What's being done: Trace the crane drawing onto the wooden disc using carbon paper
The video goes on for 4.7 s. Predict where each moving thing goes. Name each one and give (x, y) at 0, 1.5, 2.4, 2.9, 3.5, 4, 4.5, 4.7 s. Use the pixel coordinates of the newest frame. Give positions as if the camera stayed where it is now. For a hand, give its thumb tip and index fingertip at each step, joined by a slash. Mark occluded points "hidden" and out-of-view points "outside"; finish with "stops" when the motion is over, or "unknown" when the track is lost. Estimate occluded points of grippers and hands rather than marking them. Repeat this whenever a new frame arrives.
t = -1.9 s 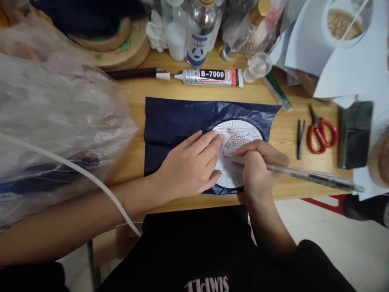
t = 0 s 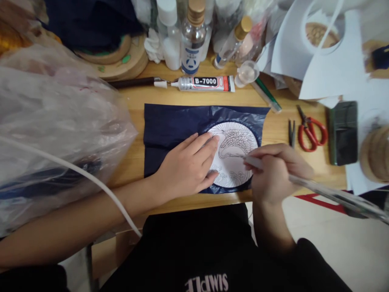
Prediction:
clear ballpoint pen: (313, 187) (284, 177) (285, 176) (286, 176) (289, 177) (305, 175) (280, 177) (279, 176)
right hand: (263, 158)/(254, 154) (244, 157)/(233, 159) (245, 157)/(234, 159) (249, 157)/(236, 157) (250, 158)/(238, 158) (273, 155)/(263, 155) (239, 157)/(230, 159) (239, 157)/(230, 159)

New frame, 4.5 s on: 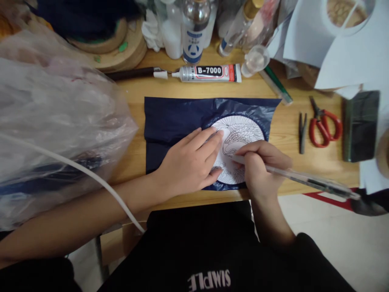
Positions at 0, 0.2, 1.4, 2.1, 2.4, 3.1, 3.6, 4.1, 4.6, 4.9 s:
clear ballpoint pen: (289, 174) (289, 173) (293, 180) (297, 178) (302, 179) (292, 178) (295, 179) (330, 192) (342, 187) (300, 177)
right hand: (245, 153)/(235, 155) (245, 153)/(234, 155) (250, 156)/(239, 158) (254, 156)/(243, 156) (258, 156)/(247, 154) (253, 154)/(243, 154) (255, 156)/(245, 156) (279, 159)/(275, 154) (302, 144)/(298, 143) (254, 150)/(244, 150)

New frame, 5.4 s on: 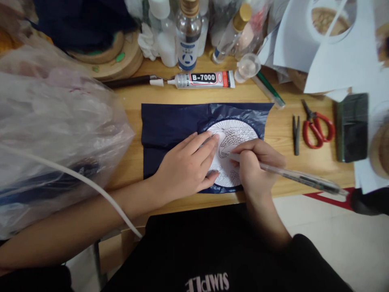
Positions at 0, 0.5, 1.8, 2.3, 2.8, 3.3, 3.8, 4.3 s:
clear ballpoint pen: (281, 172) (284, 172) (288, 171) (291, 173) (293, 173) (293, 173) (299, 174) (295, 172)
right hand: (241, 151)/(232, 153) (242, 152)/(233, 157) (245, 154)/(234, 155) (248, 154)/(237, 155) (252, 155)/(239, 155) stops

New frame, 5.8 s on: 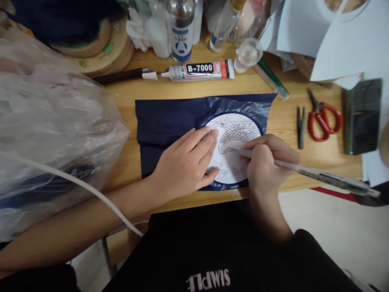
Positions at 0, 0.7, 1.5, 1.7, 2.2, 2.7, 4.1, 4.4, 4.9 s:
clear ballpoint pen: (302, 170) (304, 171) (298, 169) (298, 168) (299, 169) (302, 170) (301, 170) (301, 170) (315, 172)
right hand: (256, 150)/(242, 151) (256, 150)/(244, 150) (253, 148)/(241, 149) (253, 148)/(241, 151) (255, 149)/(243, 150) (255, 149)/(243, 151) (254, 149)/(242, 151) (255, 150)/(242, 151) (264, 150)/(256, 147)

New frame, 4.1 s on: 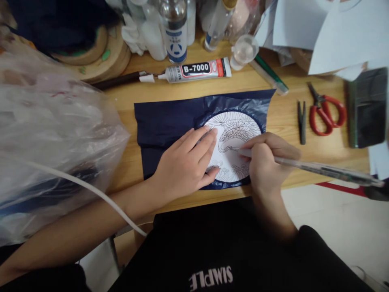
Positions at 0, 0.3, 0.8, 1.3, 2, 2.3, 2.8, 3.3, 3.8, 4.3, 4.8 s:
clear ballpoint pen: (302, 165) (302, 166) (316, 168) (347, 170) (278, 162) (282, 163) (282, 163) (286, 162) (287, 162) (290, 162) (331, 172)
right hand: (254, 147)/(242, 149) (255, 148)/(241, 149) (264, 147)/(255, 144) (288, 142)/(282, 139) (242, 144)/(230, 148) (243, 143)/(232, 146) (242, 143)/(231, 147) (245, 144)/(234, 145) (245, 143)/(234, 145) (250, 141)/(238, 142) (279, 146)/(275, 140)

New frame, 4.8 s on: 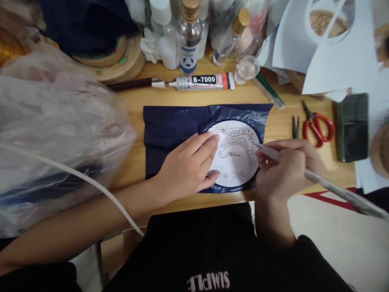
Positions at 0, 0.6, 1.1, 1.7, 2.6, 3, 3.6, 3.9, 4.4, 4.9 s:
clear ballpoint pen: (320, 180) (287, 169) (288, 169) (291, 170) (293, 171) (314, 169) (305, 158) (298, 158) (301, 159) (307, 160)
right hand: (275, 154)/(272, 149) (248, 147)/(238, 146) (249, 148)/(239, 147) (254, 148)/(244, 147) (258, 149)/(246, 148) (277, 148)/(273, 147) (262, 141)/(251, 144) stops

